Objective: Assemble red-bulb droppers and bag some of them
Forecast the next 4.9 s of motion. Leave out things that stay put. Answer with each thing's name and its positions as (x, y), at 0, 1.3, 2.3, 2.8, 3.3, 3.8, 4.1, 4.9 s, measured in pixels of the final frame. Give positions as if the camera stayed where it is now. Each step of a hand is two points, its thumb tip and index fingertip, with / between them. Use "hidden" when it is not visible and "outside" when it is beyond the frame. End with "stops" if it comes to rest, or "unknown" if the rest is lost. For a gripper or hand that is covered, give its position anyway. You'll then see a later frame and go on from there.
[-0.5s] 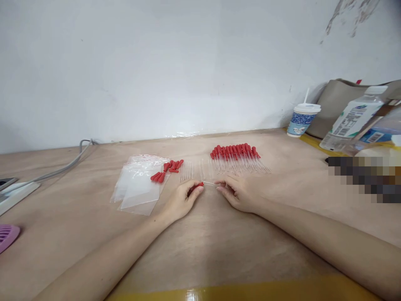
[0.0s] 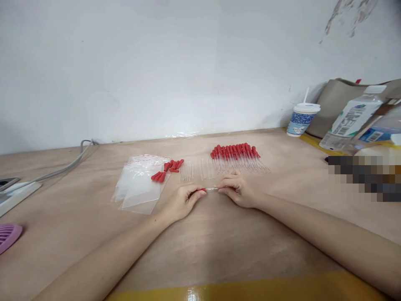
red rubber bulb: (202, 190) (200, 192) (232, 152) (224, 145) stops
clear glass dropper tube: (214, 190) (213, 190) (236, 165) hidden hidden hidden hidden hidden
clear glass dropper tube: hidden hidden hidden hidden (211, 171) (221, 178) (221, 175) (219, 176)
left hand: (204, 191)/(208, 194) (207, 195)/(208, 192) (203, 191)/(206, 190) (203, 192)/(206, 191) (198, 188)/(199, 189) (161, 182)/(155, 178) (171, 176)/(164, 172) (172, 167)/(172, 162)
right hand: (220, 189)/(216, 191) (216, 189)/(217, 195) (231, 156)/(235, 164) (224, 155)/(228, 160) (214, 171)/(217, 173) (223, 182)/(228, 178) (226, 181)/(226, 177) (224, 180)/(225, 177)

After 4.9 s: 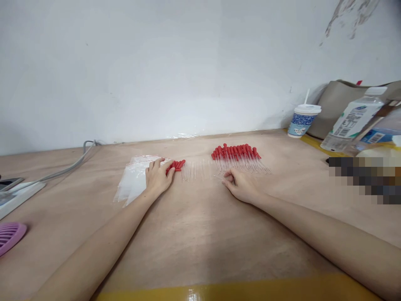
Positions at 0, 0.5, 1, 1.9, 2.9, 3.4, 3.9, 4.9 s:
red rubber bulb: hidden (169, 169) (201, 189) (203, 190) (203, 190) (202, 192) (202, 192) (233, 146)
clear glass dropper tube: (220, 176) (220, 177) (220, 179) (214, 190) (215, 189) (215, 190) (214, 191) hidden
left hand: (173, 168)/(173, 162) (174, 168)/(175, 164) (207, 192)/(205, 192) (207, 192)/(207, 192) (206, 191)/(209, 191) (208, 194)/(210, 192) (207, 193)/(210, 192) (205, 191)/(207, 191)
right hand: (225, 181)/(226, 177) (226, 181)/(225, 178) (228, 182)/(225, 182) (220, 188)/(218, 192) (222, 188)/(220, 191) (217, 189)/(218, 194) (215, 190)/(218, 197) (221, 161)/(225, 164)

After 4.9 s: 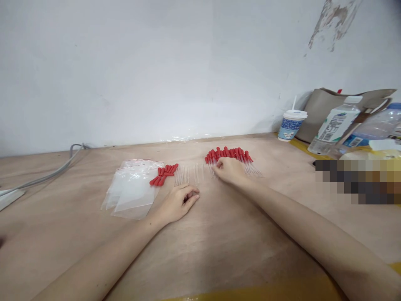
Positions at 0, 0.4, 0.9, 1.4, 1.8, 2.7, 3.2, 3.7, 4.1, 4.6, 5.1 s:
red rubber bulb: (154, 181) (154, 181) (154, 181) (158, 178) (160, 168) (197, 192) (196, 195) (196, 194) (196, 195) (195, 193) (228, 157)
clear glass dropper tube: hidden (201, 175) (214, 185) (217, 187) (214, 183) (209, 191) (208, 193) (210, 192) (208, 194) (207, 192) (232, 171)
left hand: (198, 196)/(200, 196) (197, 196)/(199, 196) (160, 188)/(158, 177) (163, 183)/(157, 178) (166, 174)/(165, 168) (202, 193)/(202, 195) (202, 196)/(204, 195) (202, 197)/(204, 195) (202, 198)/(203, 195) (200, 197)/(201, 192) (195, 194)/(198, 186)
right hand: (214, 165)/(218, 168) (206, 173)/(208, 175) (216, 188)/(218, 185) (217, 187)/(220, 188) (220, 182)/(220, 184) (214, 193)/(208, 195) (215, 193)/(208, 194) (215, 191)/(213, 194) (211, 193)/(211, 196) (208, 191)/(212, 200) (229, 164)/(230, 169)

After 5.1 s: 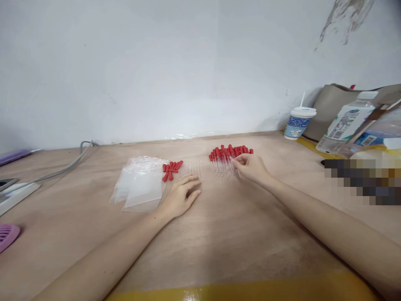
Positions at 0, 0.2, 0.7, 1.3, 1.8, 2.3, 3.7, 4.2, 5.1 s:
red rubber bulb: (232, 154) (238, 145) hidden hidden hidden hidden hidden hidden hidden
clear glass dropper tube: (236, 169) (243, 160) hidden hidden hidden hidden hidden hidden hidden
red rubber bulb: (165, 178) (165, 178) (165, 178) hidden hidden (169, 172) (203, 193) (199, 190) (199, 194)
clear glass dropper tube: hidden hidden hidden (204, 173) (215, 184) (218, 180) (213, 192) (212, 189) (211, 193)
left hand: (199, 190)/(202, 182) (200, 191)/(203, 184) (200, 192)/(204, 184) (185, 181)/(187, 177) (168, 172)/(167, 172) (175, 174)/(175, 174) (206, 195)/(208, 194) (205, 192)/(206, 191) (205, 195)/(207, 194)
right hand: (233, 161)/(234, 166) (242, 153)/(244, 158) (230, 158)/(234, 163) (208, 173)/(211, 176) (221, 185)/(222, 184) (225, 180)/(225, 182) (220, 190)/(217, 191) (220, 188)/(217, 191) (212, 192)/(217, 200)

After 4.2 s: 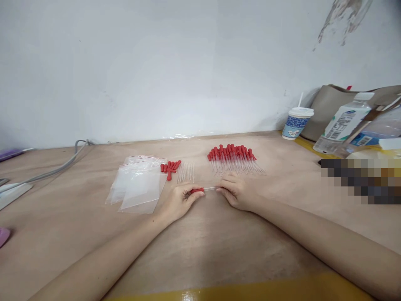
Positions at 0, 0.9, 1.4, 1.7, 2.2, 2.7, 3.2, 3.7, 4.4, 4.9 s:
red rubber bulb: (198, 191) (198, 194) (226, 156) (221, 151) hidden hidden hidden hidden hidden hidden
clear glass dropper tube: (211, 189) (209, 193) (231, 171) hidden hidden hidden hidden hidden hidden hidden
red rubber bulb: (169, 176) (169, 176) (169, 176) (169, 176) (169, 176) (168, 176) (166, 174) (200, 190) (200, 186) (196, 183)
clear glass dropper tube: hidden hidden hidden hidden (192, 174) (194, 175) (197, 178) (211, 186) stops
left hand: (203, 192)/(205, 192) (204, 196)/(206, 194) (203, 199)/(210, 195) (203, 200)/(210, 195) (201, 198)/(208, 195) (175, 174)/(174, 175) (173, 177)/(170, 175) (201, 194)/(203, 184) (200, 189)/(203, 187) (197, 185)/(201, 184)
right hand: (219, 189)/(216, 191) (211, 192)/(216, 200) (226, 162)/(230, 170) (219, 154)/(224, 161) (193, 174)/(193, 171) (200, 186)/(194, 176) (206, 194)/(201, 187) (218, 189)/(214, 184) (221, 185)/(215, 186) (219, 189)/(212, 188)

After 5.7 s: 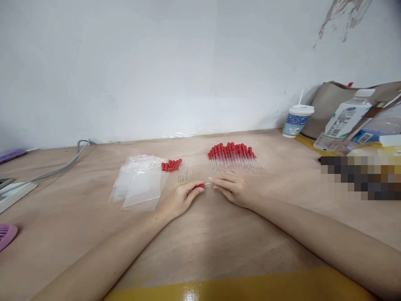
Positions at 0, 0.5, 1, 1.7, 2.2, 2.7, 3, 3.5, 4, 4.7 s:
red rubber bulb: (200, 186) (202, 190) (199, 190) (200, 186) (199, 191) (201, 194) (201, 191) (223, 156) (208, 154) (201, 158)
clear glass dropper tube: (210, 185) (210, 190) (209, 189) (210, 185) (210, 191) (210, 193) (210, 191) (228, 173) (217, 171) (204, 169)
left hand: (202, 188)/(207, 184) (203, 192)/(209, 191) (205, 193)/(206, 190) (202, 191)/(205, 184) (204, 195)/(207, 191) (204, 196)/(208, 193) (203, 194)/(205, 188) (193, 187)/(191, 176) (194, 187)/(194, 178) (178, 178)/(180, 176)
right hand: (218, 186)/(209, 182) (218, 190)/(207, 189) (214, 190)/(208, 192) (218, 187)/(214, 185) (217, 191)/(212, 192) (212, 193)/(209, 197) (213, 191)/(213, 195) (223, 160)/(223, 167) (209, 158)/(213, 162) (202, 169)/(203, 171)

